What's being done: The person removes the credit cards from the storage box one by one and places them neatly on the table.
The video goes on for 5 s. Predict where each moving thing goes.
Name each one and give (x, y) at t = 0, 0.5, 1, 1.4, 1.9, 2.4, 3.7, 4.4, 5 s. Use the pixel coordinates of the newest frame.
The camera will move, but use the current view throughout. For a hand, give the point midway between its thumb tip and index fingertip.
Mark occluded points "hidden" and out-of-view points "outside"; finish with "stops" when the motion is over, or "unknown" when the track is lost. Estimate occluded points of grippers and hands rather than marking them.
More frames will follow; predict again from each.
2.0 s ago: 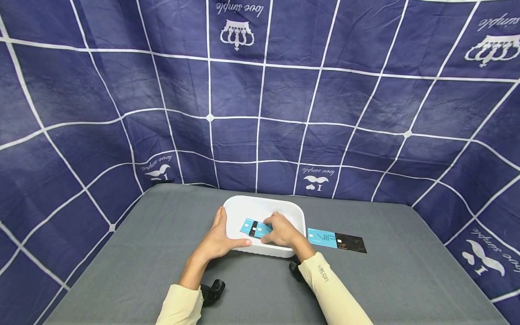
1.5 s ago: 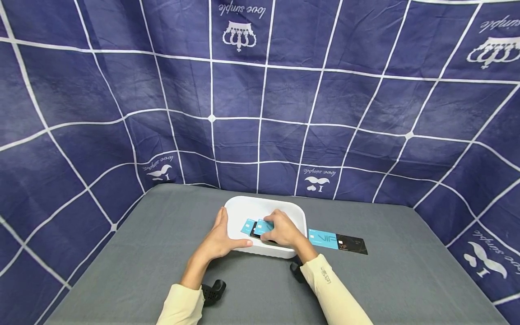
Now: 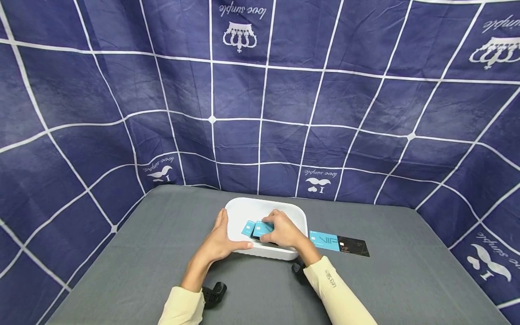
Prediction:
blue VIP card: (265, 231) (266, 228) (283, 229) (302, 231) (318, 241) (338, 247) (382, 253) stops
right hand: (258, 233) (256, 230) (272, 232) (290, 235) (307, 244) (329, 250) (374, 256) (376, 257) (377, 253)

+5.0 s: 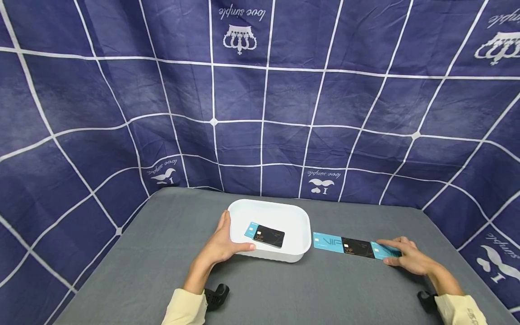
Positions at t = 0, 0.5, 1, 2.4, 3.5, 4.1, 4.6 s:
right hand: (382, 255) (381, 257) (381, 256) (379, 246) (312, 222) (273, 223) (260, 222)

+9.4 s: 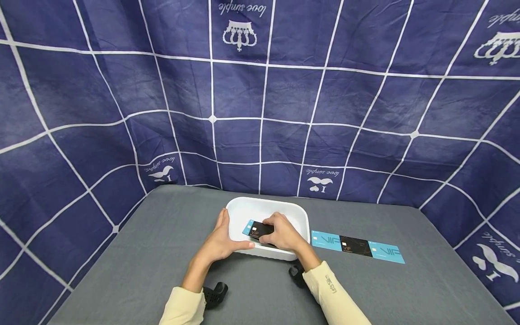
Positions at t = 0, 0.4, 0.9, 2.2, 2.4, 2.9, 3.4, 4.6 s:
black VIP card: (263, 231) (263, 231) (263, 231) (291, 236) (303, 241) (325, 255) (332, 258) (329, 258)
right hand: (257, 235) (256, 234) (255, 234) (285, 240) (296, 247) (317, 260) (325, 263) (323, 261)

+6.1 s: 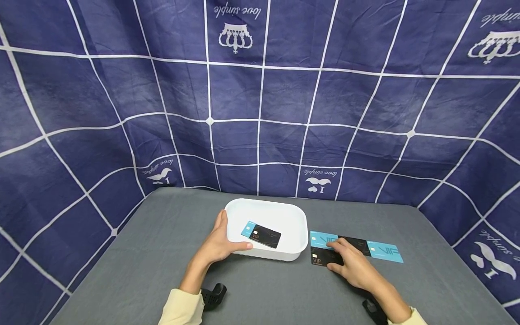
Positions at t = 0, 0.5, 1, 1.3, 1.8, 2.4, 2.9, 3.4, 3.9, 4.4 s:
right hand: (325, 259) (325, 260) (324, 260) (322, 256) (302, 241) (272, 231) (257, 223) (251, 230) (251, 238) (252, 239)

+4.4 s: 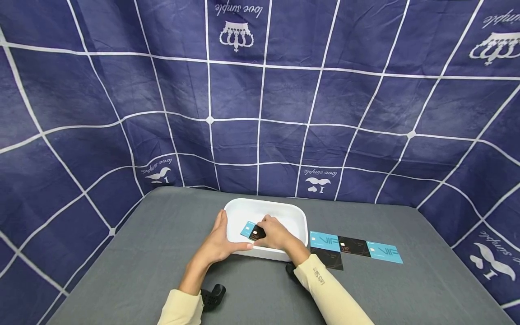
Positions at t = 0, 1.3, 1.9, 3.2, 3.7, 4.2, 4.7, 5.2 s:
black VIP card: (262, 235) (262, 233) (261, 231) (264, 226) (271, 232) (282, 237) (306, 247) (341, 253)
right hand: (251, 239) (253, 236) (252, 235) (255, 229) (261, 235) (270, 240) (294, 251) (329, 255)

